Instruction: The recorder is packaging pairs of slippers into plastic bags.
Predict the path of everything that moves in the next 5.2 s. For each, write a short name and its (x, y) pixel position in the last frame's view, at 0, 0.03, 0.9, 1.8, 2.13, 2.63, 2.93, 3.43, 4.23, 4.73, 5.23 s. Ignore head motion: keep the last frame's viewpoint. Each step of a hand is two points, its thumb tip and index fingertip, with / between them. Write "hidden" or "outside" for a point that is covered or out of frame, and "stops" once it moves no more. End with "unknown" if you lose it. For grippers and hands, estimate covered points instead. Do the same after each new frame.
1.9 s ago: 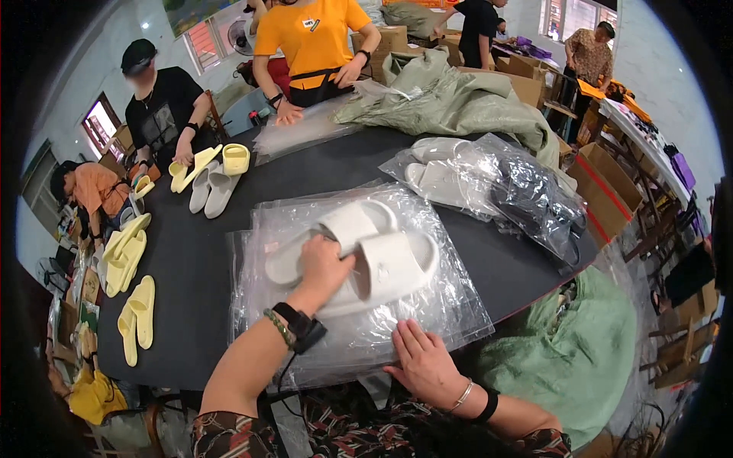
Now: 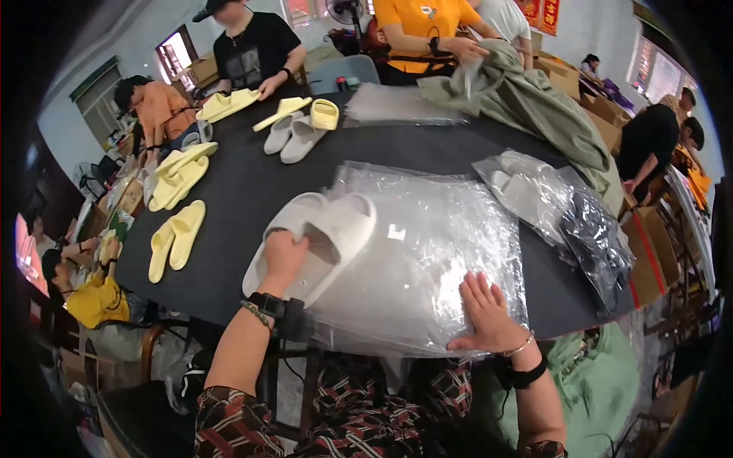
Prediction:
pair of light grey slippers: (312, 246) (296, 247) (139, 244) (148, 257) stops
left hand: (313, 243)/(299, 250) (300, 242)/(286, 250) (214, 214)/(203, 200) (421, 289)/(427, 239) (422, 291)/(425, 240) (421, 284)/(421, 235) (419, 313)/(427, 264) (389, 319)/(400, 277) (394, 310)/(396, 280) (395, 313)/(397, 282) (386, 324)/(391, 291)
right hand: (448, 349)/(465, 283) (447, 349)/(463, 283) (461, 354)/(479, 287) (493, 228)/(499, 238) (475, 225)/(477, 235) (443, 345)/(451, 281) (445, 349)/(458, 288) (581, 340)/(586, 335) (588, 381)/(590, 381) (586, 243)/(616, 213) (621, 230)/(626, 233)

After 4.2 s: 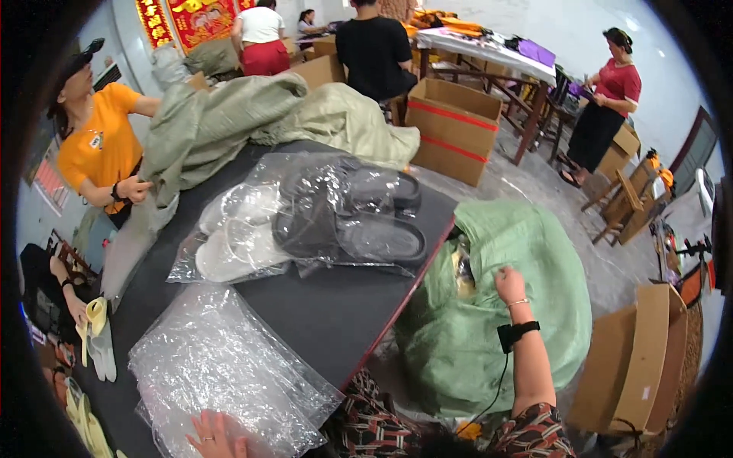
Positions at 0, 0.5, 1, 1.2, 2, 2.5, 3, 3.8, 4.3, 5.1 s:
pair of black slippers: (347, 215) (347, 215) (329, 204) (266, 222) (143, 419) (215, 405) (202, 414) (203, 399) (186, 440) (196, 440)
clear plastic bag: (334, 213) (334, 213) (322, 198) (253, 205) (126, 404) (191, 425) (199, 418) (197, 412) (186, 450) (193, 438)
left hand: (238, 438)/(218, 416) (239, 442)/(216, 420) outside/(211, 438) outside/(214, 448) outside/(161, 432) (170, 447)/(153, 436) (179, 440)/(166, 410) (205, 407)/(189, 376) (174, 450)/(178, 436) (186, 449)/(191, 435)
right hand: (494, 278)/(497, 273) (306, 228)/(309, 161) (337, 166)/(351, 159) (293, 138)/(303, 135) outside/(113, 429) (201, 400)/(179, 390) (278, 356)/(272, 319) (266, 369)/(252, 343) (270, 416)/(251, 405) (267, 433)/(207, 386)

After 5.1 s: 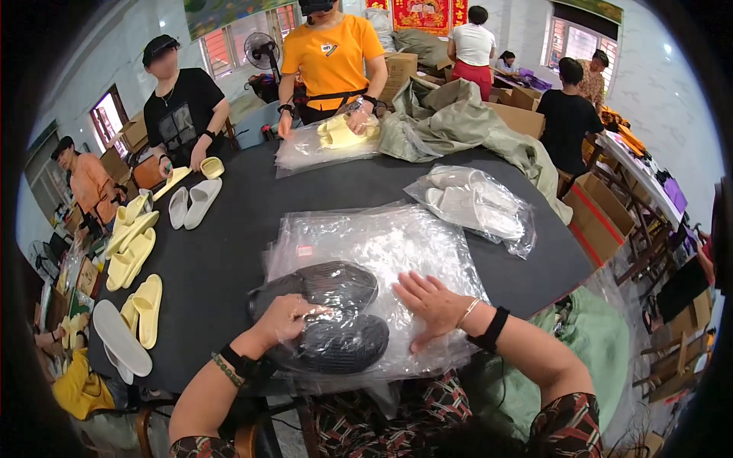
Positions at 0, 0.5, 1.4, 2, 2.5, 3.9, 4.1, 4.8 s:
pair of black slippers: (321, 318) (206, 316) (292, 261) (326, 297) (312, 293) (312, 288) (315, 287) (301, 293)
clear plastic bag: (361, 309) (386, 290) stops
left hand: (300, 320)/(329, 310) (174, 300)/(189, 286) (278, 235)/(283, 221) (319, 288)/(329, 268) (324, 288)/(334, 270) (322, 290)/(332, 270) (322, 290)/(332, 270) (294, 278)/(300, 259)
right hand: (411, 345)/(394, 281) (413, 349)/(401, 279) (411, 384)/(403, 324) (430, 255)/(431, 244) (403, 226)/(408, 239) (418, 216)/(423, 230) (408, 222)/(413, 231) (409, 343)/(406, 279)

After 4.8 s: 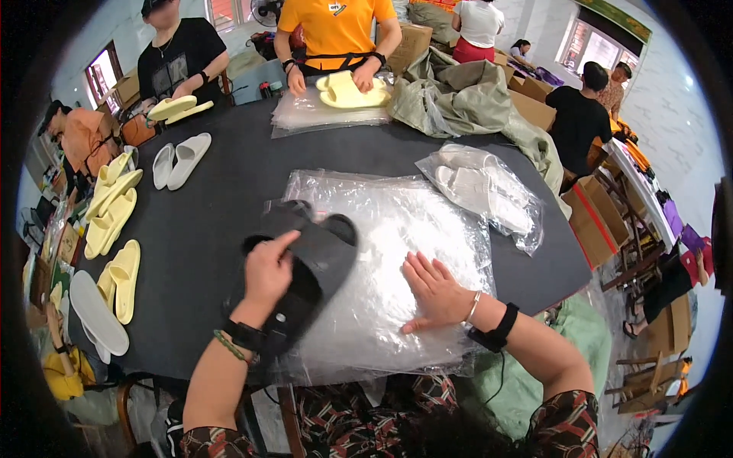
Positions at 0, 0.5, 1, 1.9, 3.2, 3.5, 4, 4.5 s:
pair of black slippers: (295, 281) (300, 257) (296, 263) (257, 323) (88, 308) stops
pair of light grey slippers: (483, 190) (483, 190) (483, 190) (483, 190) (487, 185) (483, 185) (529, 191) (453, 300)
clear plastic bag: (482, 192) (482, 192) (482, 192) (482, 192) (487, 185) (480, 184) (525, 184) (446, 301)
left hand: (285, 254)/(293, 234) (280, 231)/(301, 200) (287, 227)/(292, 211) (242, 295)/(252, 274) (387, 346)/(382, 310) (383, 346)/(378, 309) (384, 344)/(378, 308) (364, 337)/(360, 311)
right hand: (405, 333)/(407, 264) (411, 335)/(421, 261) (416, 361)/(427, 292) (430, 359)/(441, 288) (504, 239)/(507, 215) (516, 229)/(520, 209) (594, 163)/(586, 160) (387, 378)/(356, 311)

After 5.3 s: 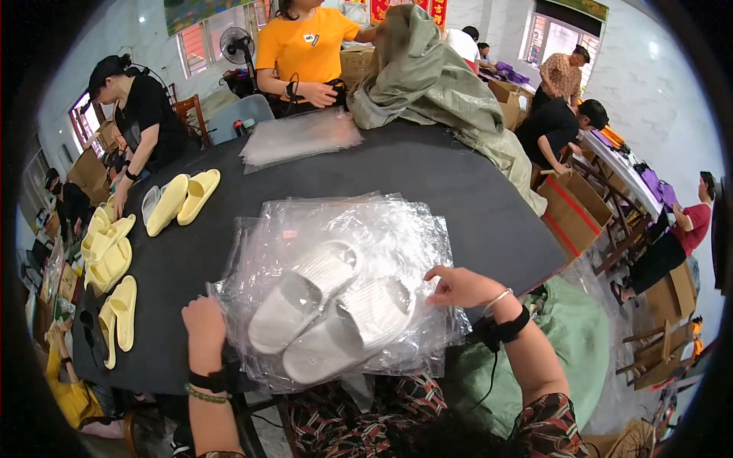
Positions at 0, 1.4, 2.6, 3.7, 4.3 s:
pair of light grey slippers: (332, 314) (339, 305) (333, 314) (345, 322) (323, 313)
clear plastic bag: (332, 309) (341, 302) (339, 314) (350, 313) (350, 307)
left hand: (213, 308)/(211, 311) (262, 271)/(257, 270) (259, 342)/(248, 324) (333, 335)/(334, 306) (328, 314)/(341, 293)
right hand: (429, 300)/(430, 284) (436, 290)/(431, 272) (421, 284)/(422, 269) (421, 293)/(421, 277) (432, 285)/(430, 269)

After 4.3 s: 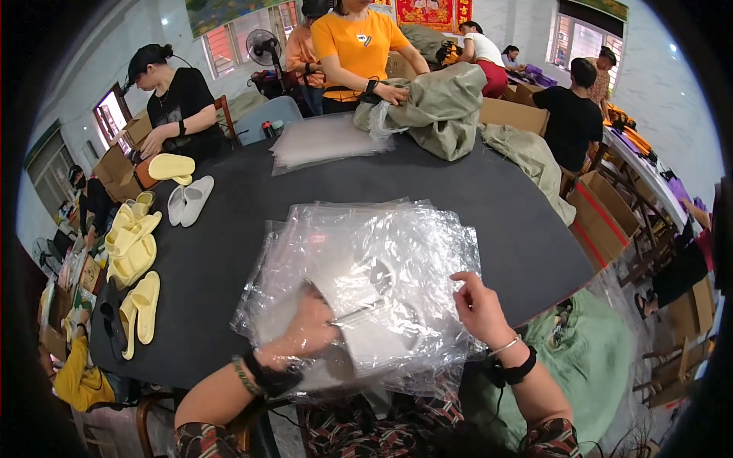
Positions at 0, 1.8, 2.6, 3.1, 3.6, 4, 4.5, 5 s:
pair of light grey slippers: (344, 321) (239, 286) (91, 287) hidden hidden hidden hidden hidden
clear plastic bag: (372, 315) (394, 283) stops
large green woven sack: (573, 361) (573, 361) (573, 361) (573, 361) (573, 361) (629, 314) (596, 358) (598, 369)
left hand: (348, 322)/(363, 302) (237, 283)/(233, 282) (87, 297)/(85, 286) (340, 350)/(334, 313) (335, 346)/(328, 310) (327, 346)/(317, 310) (328, 339)/(319, 303) (480, 379)/(484, 358)
right hand: (456, 296)/(454, 280) (391, 356)/(413, 298) (376, 354)/(394, 300) (476, 322)/(488, 297) (541, 340)/(546, 332) (551, 331)/(561, 318) (573, 404)/(575, 400) (591, 436)/(590, 425)

